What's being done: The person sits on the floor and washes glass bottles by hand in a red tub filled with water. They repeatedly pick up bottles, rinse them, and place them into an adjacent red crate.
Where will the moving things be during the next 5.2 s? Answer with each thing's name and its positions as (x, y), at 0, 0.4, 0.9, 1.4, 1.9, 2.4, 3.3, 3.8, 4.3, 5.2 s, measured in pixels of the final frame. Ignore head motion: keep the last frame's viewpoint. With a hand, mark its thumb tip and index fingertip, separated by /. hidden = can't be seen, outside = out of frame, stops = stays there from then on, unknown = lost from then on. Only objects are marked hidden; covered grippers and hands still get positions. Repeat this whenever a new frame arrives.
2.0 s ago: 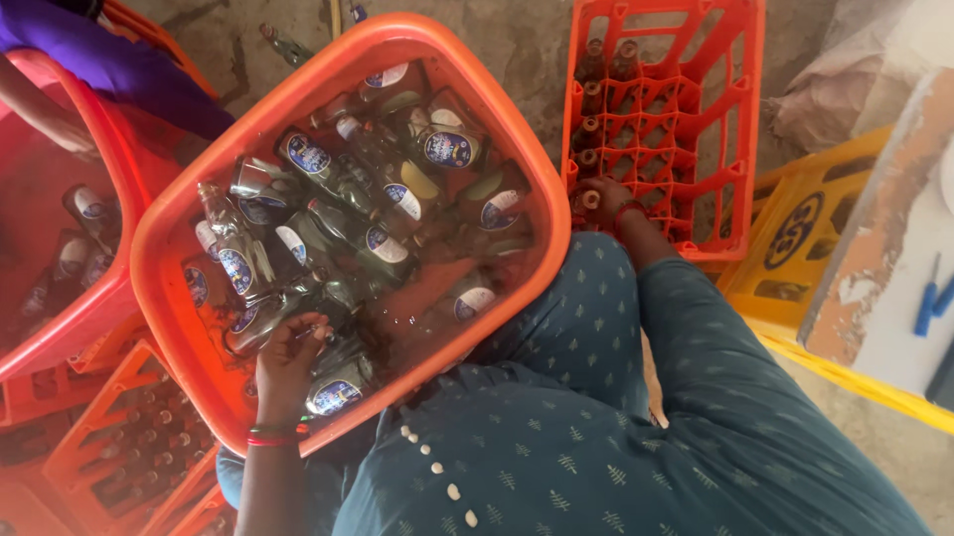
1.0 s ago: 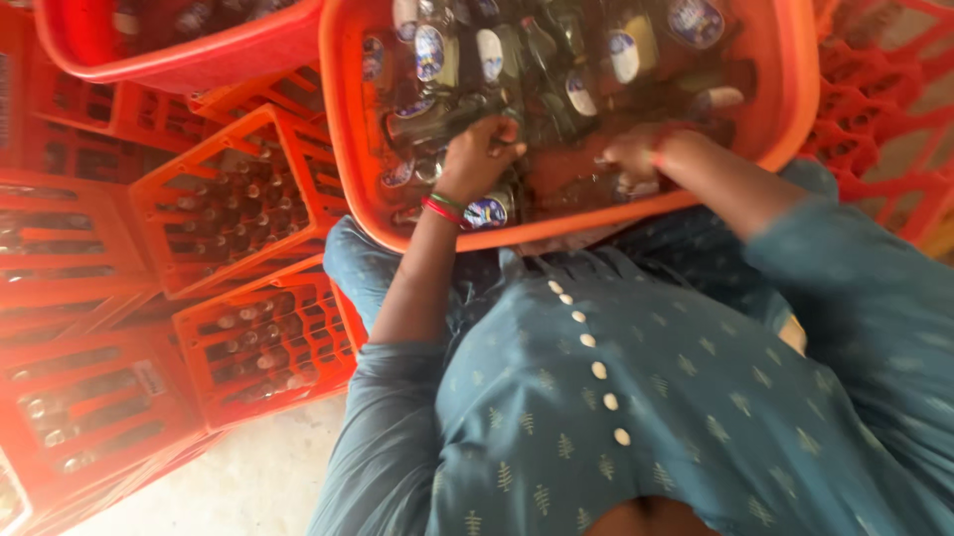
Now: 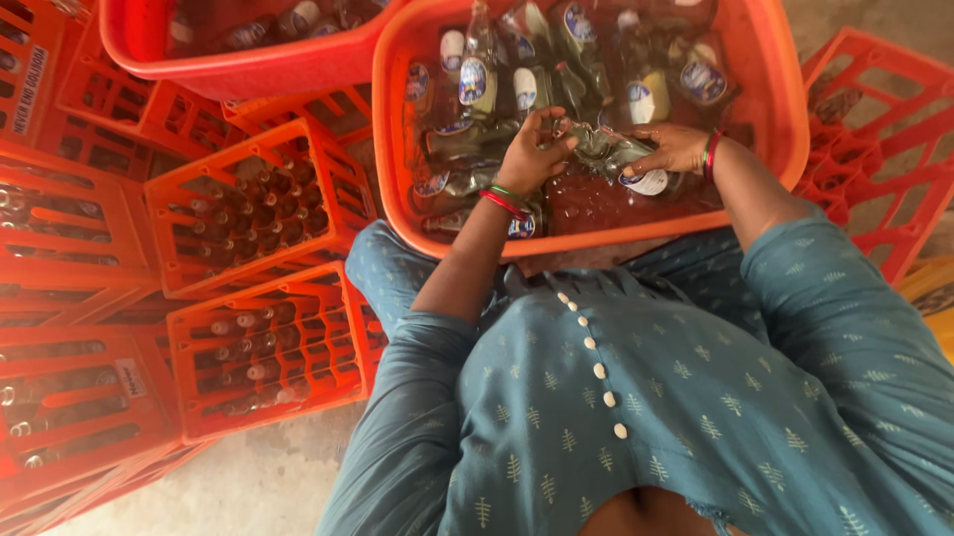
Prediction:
glass bottle with blue label: (626, 159) (593, 143) (647, 131) (617, 110) (620, 129) (629, 106) (625, 125) (605, 114) (642, 88) (658, 92)
left hand: (571, 143)/(560, 119) (548, 121)/(535, 105) (559, 121)/(558, 115) (549, 94)/(536, 91) (559, 95)/(549, 96) (564, 97)/(552, 93) (552, 103)/(542, 102) (532, 97)/(534, 72) (537, 109)/(540, 90) (561, 133)/(566, 128)
right hand: (628, 179)/(613, 148) (638, 174)/(637, 121) (690, 99)/(668, 108) (688, 91)/(664, 102) (689, 98)/(667, 106) (685, 83)/(657, 96) (687, 111)/(664, 113) (688, 93)/(641, 123) (734, 68)/(706, 75) (747, 67)/(729, 64)

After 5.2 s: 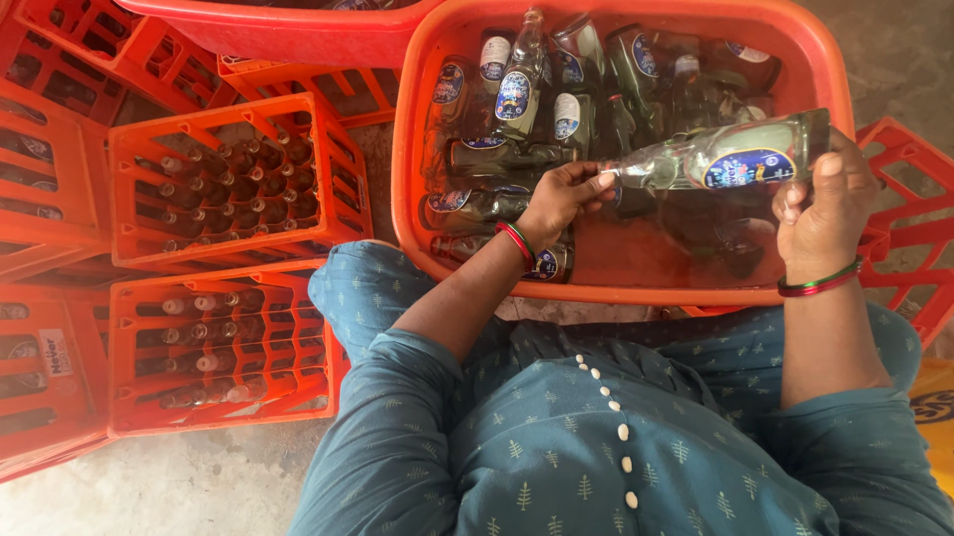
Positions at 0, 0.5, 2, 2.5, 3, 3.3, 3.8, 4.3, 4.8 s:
glass bottle with blue label: (723, 158) (725, 167) (738, 185) (726, 195) (716, 175) (693, 163) (722, 172) (670, 233) (670, 242)
left hand: (606, 176)/(609, 170) (611, 184)/(612, 159) (633, 229)/(629, 199) (630, 234)/(633, 199) (633, 173)/(630, 138) (600, 165)/(598, 134) (618, 213)/(618, 174) (593, 222)/(592, 214) (599, 235)/(599, 205)
right hand: (837, 160)/(806, 148) (817, 160)/(823, 121) (799, 181)/(821, 141) (771, 197)/(803, 149) (809, 159)/(756, 152) (794, 148)/(758, 139) (812, 139)/(810, 127) (694, 269)/(696, 225) (697, 278)/(704, 247)

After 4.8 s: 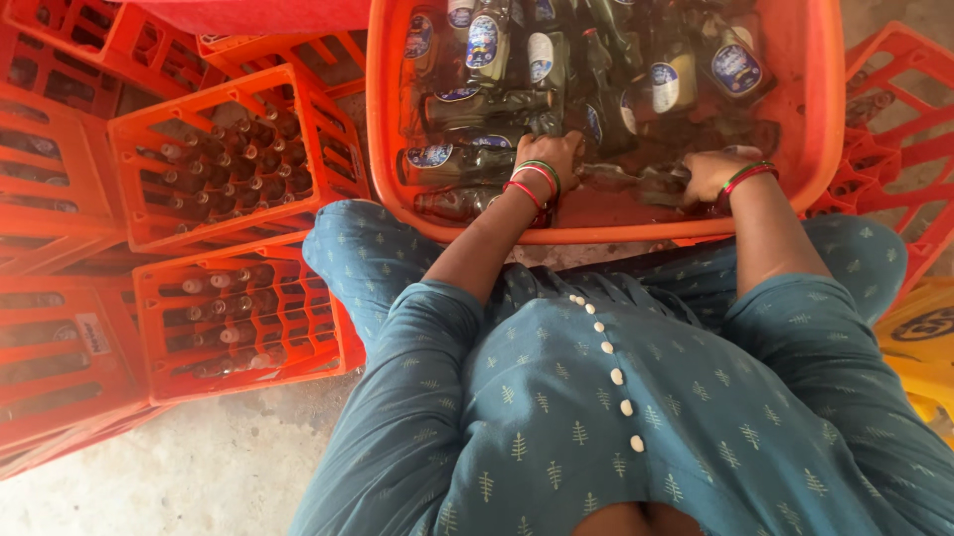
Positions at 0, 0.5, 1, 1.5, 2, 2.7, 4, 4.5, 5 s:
glass bottle with blue label: (653, 182) (628, 159) (670, 139) (690, 76) (680, 50) (657, 28) (604, 86) (652, 83) (909, 113)
left hand: (579, 182)/(576, 151) (576, 161)/(573, 127) (577, 146)/(568, 109) (579, 147)/(566, 109) (580, 139)/(565, 101) (594, 134)/(597, 98) outside outside (542, 81)/(537, 71)
right hand: (681, 215)/(689, 182) (663, 203)/(672, 154) (703, 169)/(695, 114) (738, 98)/(753, 19) (720, 64)/outside outside (647, 1)/outside (705, 20)/(719, 5) outside

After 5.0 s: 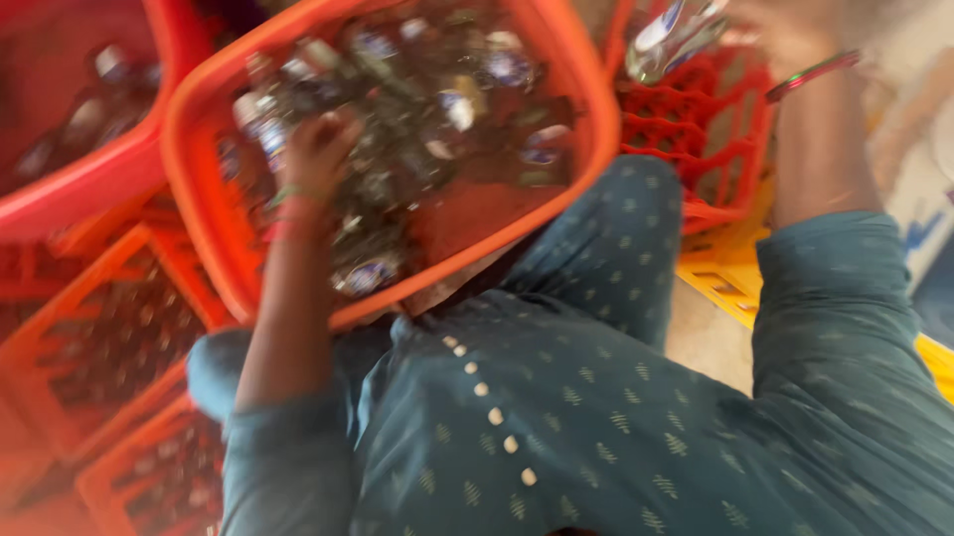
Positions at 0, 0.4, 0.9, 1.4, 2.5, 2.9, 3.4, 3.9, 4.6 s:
glass bottle with blue label: (674, 36) (653, 124) (665, 150) (618, 177) hidden hidden hidden hidden hidden
glass bottle with blue label: (540, 144) (540, 144) (540, 144) (540, 144) (554, 126) (443, 112) (433, 113) (441, 88) (458, 87)
left hand: (353, 132)/(347, 124) (391, 232)/(380, 215) (395, 240)/(384, 227) (382, 237)/(375, 226) (443, 181)/(425, 159) (409, 104)/(376, 91) (359, 121)/(370, 129) (372, 81)/(366, 77) (378, 82)/(381, 74)
right hand: (730, 9)/outside (658, 122)/(670, 110) (666, 158)/(671, 126) (604, 187)/(597, 181) (531, 126)/(518, 92) (476, 150)/(449, 85) (452, 96)/(456, 66) (504, 45)/(487, 45) (502, 49)/(480, 60)

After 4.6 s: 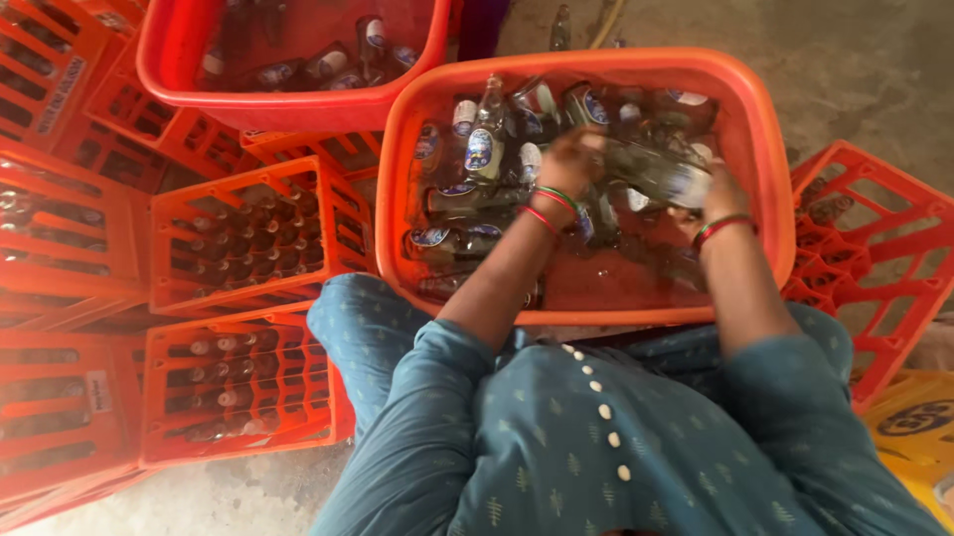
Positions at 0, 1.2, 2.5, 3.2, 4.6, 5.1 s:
glass bottle with blue label: (653, 170) (659, 179) (682, 170) (634, 174) (681, 154) (661, 150)
left hand: (580, 138)/(582, 133) (588, 147)/(583, 155) (595, 149)/(579, 135) (579, 146)/(575, 149) (596, 136)/(594, 125) (564, 136)/(561, 132)
right hand: (701, 156)/(675, 156) (707, 148)/(672, 157) (740, 145)/(700, 159) (712, 143)/(690, 147) (751, 145)/(700, 169) (740, 133)/(711, 156)

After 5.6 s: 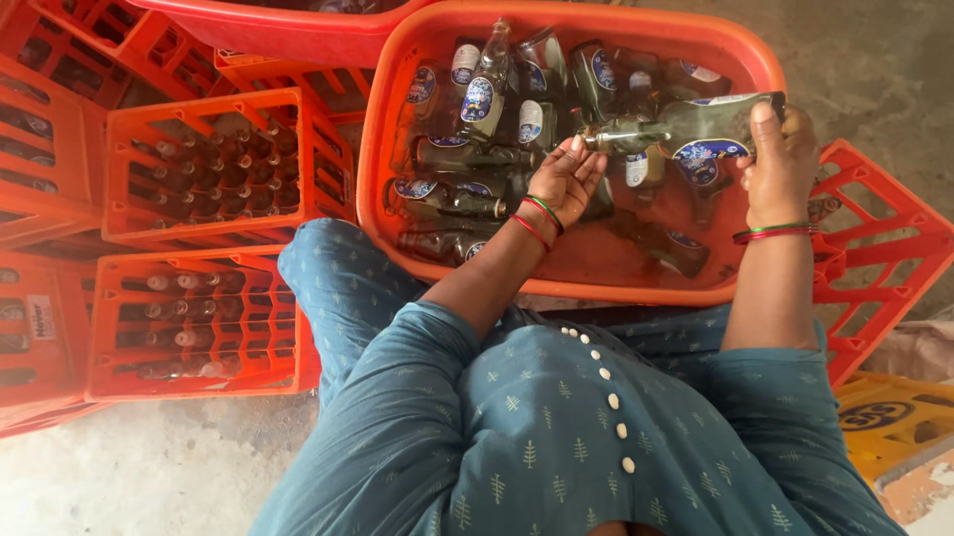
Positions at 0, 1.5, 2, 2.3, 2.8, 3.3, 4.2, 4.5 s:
left hand: (576, 142)/(578, 142) (586, 164)/(592, 158) (588, 168)/(595, 161) (592, 172)/(598, 164) stops

